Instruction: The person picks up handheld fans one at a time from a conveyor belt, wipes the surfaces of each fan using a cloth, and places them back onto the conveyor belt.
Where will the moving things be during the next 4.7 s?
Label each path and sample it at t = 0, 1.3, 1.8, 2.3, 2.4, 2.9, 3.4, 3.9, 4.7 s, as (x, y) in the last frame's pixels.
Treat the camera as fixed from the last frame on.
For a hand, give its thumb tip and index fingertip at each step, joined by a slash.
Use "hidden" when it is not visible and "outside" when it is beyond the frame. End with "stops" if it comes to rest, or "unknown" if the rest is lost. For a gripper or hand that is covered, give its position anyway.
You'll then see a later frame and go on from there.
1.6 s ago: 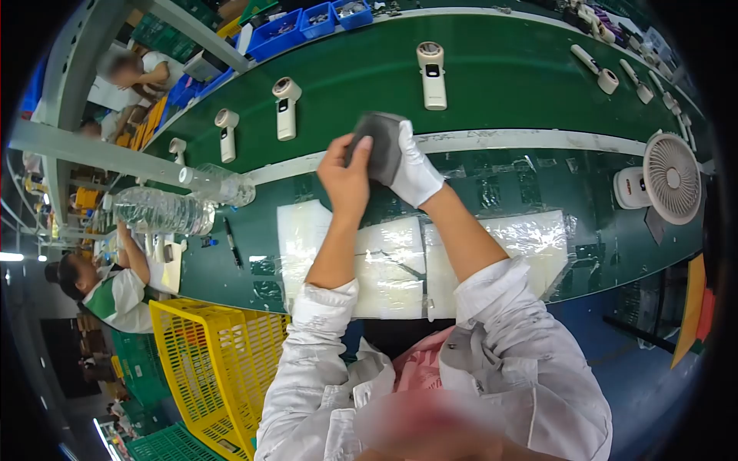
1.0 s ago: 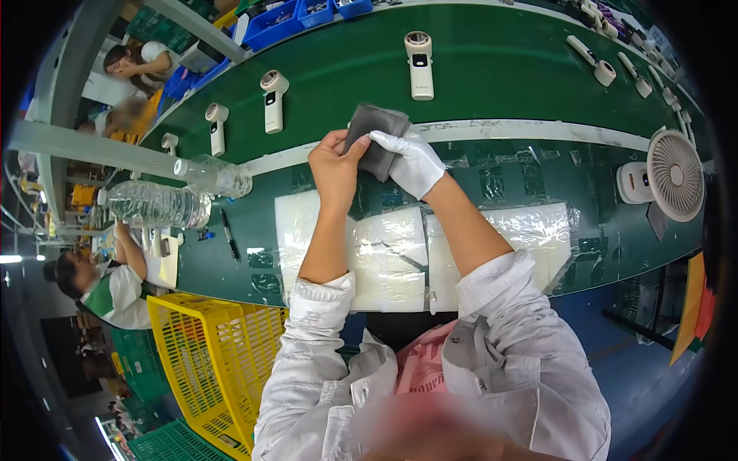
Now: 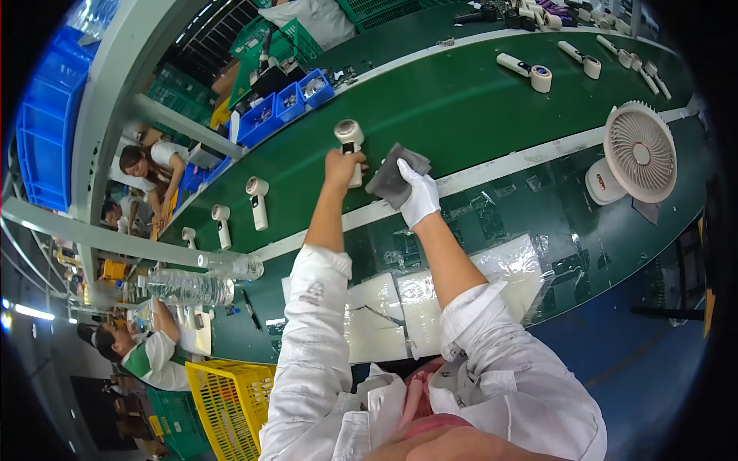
gray wiping cloth: (395, 175) (392, 186) (339, 222) (336, 232) (343, 227) (326, 245) (362, 221) (315, 266) (388, 203)
white handheld fan: (351, 150) (320, 235) (332, 244) (330, 225) (326, 227) (307, 236) (283, 238) (278, 245) (273, 222)
left hand: (365, 152)/(359, 152) (351, 243)/(323, 204) (361, 251)/(338, 220) (353, 239)/(332, 221) (349, 242)/(335, 225) (304, 232)/(317, 220) (284, 235)/(287, 227) (272, 248)/(287, 230) (269, 237)/(273, 219)
right hand: (402, 161)/(397, 154) (401, 171)/(393, 164) (342, 221)/(332, 208) (336, 235)/(329, 225) (340, 232)/(337, 227) (320, 247)/(312, 233) (364, 211)/(358, 201) (311, 271)/(307, 258) (394, 186)/(388, 177)

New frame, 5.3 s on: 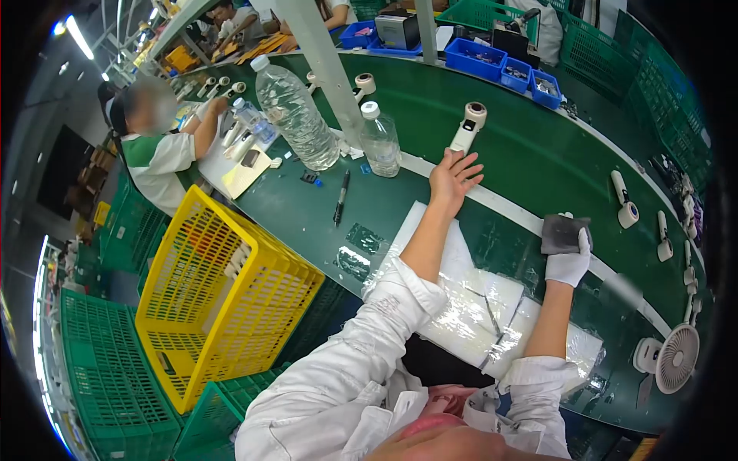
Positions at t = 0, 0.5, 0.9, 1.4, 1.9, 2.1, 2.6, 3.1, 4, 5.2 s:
gray wiping cloth: (564, 234) (570, 232) (578, 232) (594, 234) (589, 226) (579, 226) (554, 218) (572, 236) (555, 222) (550, 238)
white handheld fan: (624, 201) (624, 201) (624, 201) (612, 190) (579, 171) (563, 223) (535, 231) (537, 227) (527, 235) (505, 189)
left hand: (446, 149)/(464, 153) (471, 158)/(481, 160) (563, 170)/(570, 154) (597, 184)/(612, 181) (584, 190)/(576, 160) (572, 239)/(562, 203) (548, 250)/(548, 218) (547, 246)/(544, 211) (534, 252)/(538, 219) (519, 190)/(524, 189)
right hand: (582, 231)/(577, 215) (588, 228)/(583, 217) (596, 234)/(592, 217) (609, 239)/(603, 223) (605, 229)/(600, 215) (593, 224)/(588, 211) (549, 221)/(554, 203) (577, 238)/(571, 226) (552, 225)/(558, 212) (556, 236)/(551, 227)

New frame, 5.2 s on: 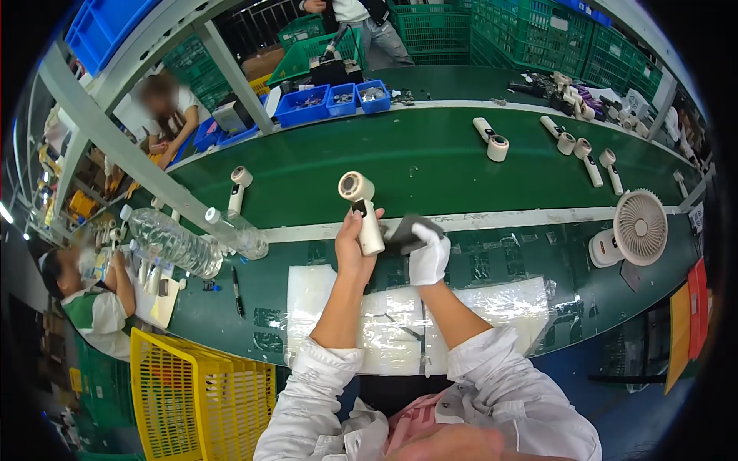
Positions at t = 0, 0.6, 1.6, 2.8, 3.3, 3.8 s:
gray wiping cloth: (412, 232) (387, 242) (449, 202) (434, 208) (404, 208) (428, 214)
white handheld fan: (362, 211) (334, 211) (250, 189) stops
white handheld fan: (490, 139) (490, 139) (493, 130) (399, 224) (394, 236) (381, 225)
left hand: (356, 211)/(365, 206) (338, 204)/(337, 201) (456, 136)/(473, 121) (399, 231)/(390, 214) (415, 249)/(399, 211) (403, 238)/(386, 206)
right hand: (416, 227)/(409, 221) (383, 238)/(375, 232) (464, 196)/(449, 186) (447, 198)/(440, 190) (410, 215)/(404, 199) (440, 206)/(435, 199)

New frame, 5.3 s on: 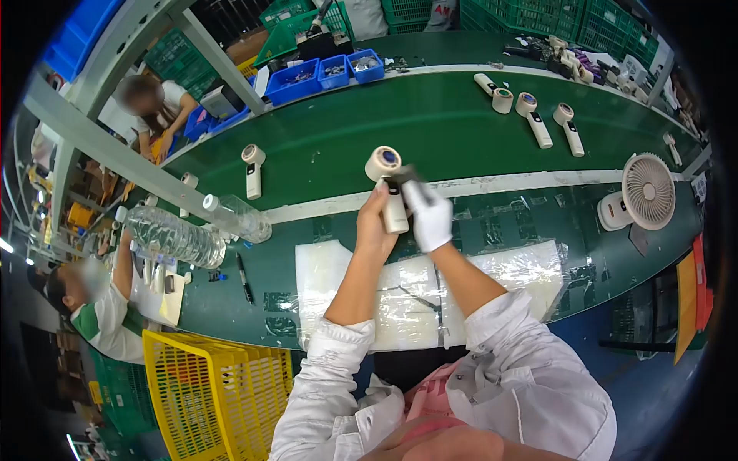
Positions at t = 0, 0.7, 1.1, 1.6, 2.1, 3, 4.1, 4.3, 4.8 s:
gray wiping cloth: (407, 183) (415, 187) (385, 212) (427, 178) (455, 166) (461, 162) (453, 168) (422, 174) (434, 175)
white handheld fan: (389, 188) (378, 185) (330, 187) (305, 152) (271, 166) stops
white handheld fan: (494, 92) (494, 92) (494, 92) (494, 92) (482, 89) (432, 186) (402, 192) (412, 204) (392, 188)
left hand: (381, 185)/(393, 177) (369, 186)/(377, 174) (331, 183)/(335, 175) (335, 140)/(303, 134) (451, 91)/(474, 86) (424, 200)/(415, 188) (412, 211)/(395, 170) (415, 226)/(402, 186) (399, 198)/(385, 175)
right hand: (408, 188)/(404, 178) (426, 179)/(417, 172) (384, 212)/(373, 205) (440, 166)/(430, 157) (467, 155)/(455, 145) (462, 154)/(457, 150) (467, 161)/(458, 152) (423, 180)/(417, 169) (433, 182)/(426, 175)

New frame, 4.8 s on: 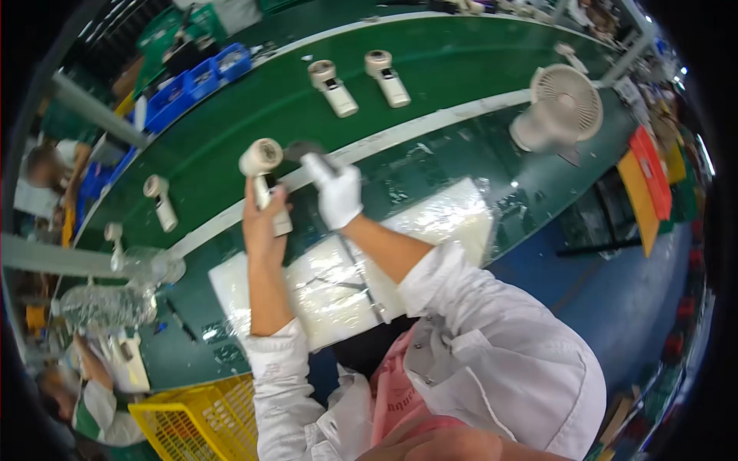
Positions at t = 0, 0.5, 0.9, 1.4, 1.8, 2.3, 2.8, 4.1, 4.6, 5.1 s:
gray wiping cloth: (307, 154) (288, 219) (284, 184) (306, 165) (314, 152) (333, 132) (334, 130) (287, 171) (307, 163) (280, 212)
white handheld fan: (268, 184) (227, 186) (253, 177) (194, 165) (169, 189) stops
white handheld fan: (332, 88) (332, 88) (332, 88) (332, 88) (332, 88) (280, 117) (307, 172) (291, 193) (267, 183) (241, 184)
left hand: (281, 190)/(263, 171) (220, 191)/(229, 177) (257, 181)/(263, 164) (203, 156)/(195, 157) (264, 114)/(260, 122) (253, 126)/(265, 129) (317, 184)/(301, 166) (299, 209)/(281, 184) (284, 188)/(278, 179) (236, 191)/(241, 184)
right hand: (307, 163)/(300, 158) (284, 200)/(276, 193) (279, 195)/(274, 183) (312, 154)/(304, 147) (327, 139)/(319, 134) (342, 128)/(338, 117) (338, 129)/(331, 119) (293, 176)/(280, 158) (309, 159)/(301, 152) (283, 217)/(275, 213)

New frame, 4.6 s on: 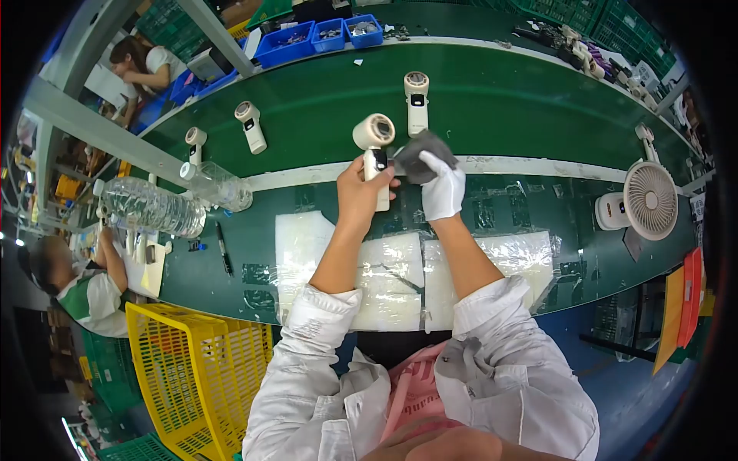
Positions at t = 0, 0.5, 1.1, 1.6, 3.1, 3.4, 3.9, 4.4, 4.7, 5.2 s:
gray wiping cloth: (422, 157) (381, 191) (371, 182) (422, 151) (451, 146) (411, 152) (414, 155) (354, 196) (405, 164) (377, 180)
white handheld fan: (376, 159) (345, 148) (310, 145) (293, 119) (260, 127) stops
white handheld fan: (416, 103) (416, 103) (416, 103) (416, 103) (367, 160) (387, 175) (390, 140) (365, 139) (372, 133) (344, 136)
left hand: (391, 170)/(387, 160) (341, 153)/(348, 149) (327, 140)/(326, 134) (356, 104)/(328, 96) (394, 184)/(377, 144) (402, 198)/(386, 151) (384, 176)/(367, 154) (322, 160)/(343, 154) (339, 157)/(350, 150) (344, 132)/(348, 133)
right hand: (426, 154)/(419, 145) (383, 197)/(375, 190) (369, 187)/(360, 167) (433, 143)/(423, 134) (463, 140)/(459, 134) (409, 153)/(408, 136) (431, 145)/(419, 134) (352, 206)/(340, 187) (408, 157)/(401, 148) (369, 184)/(362, 177)

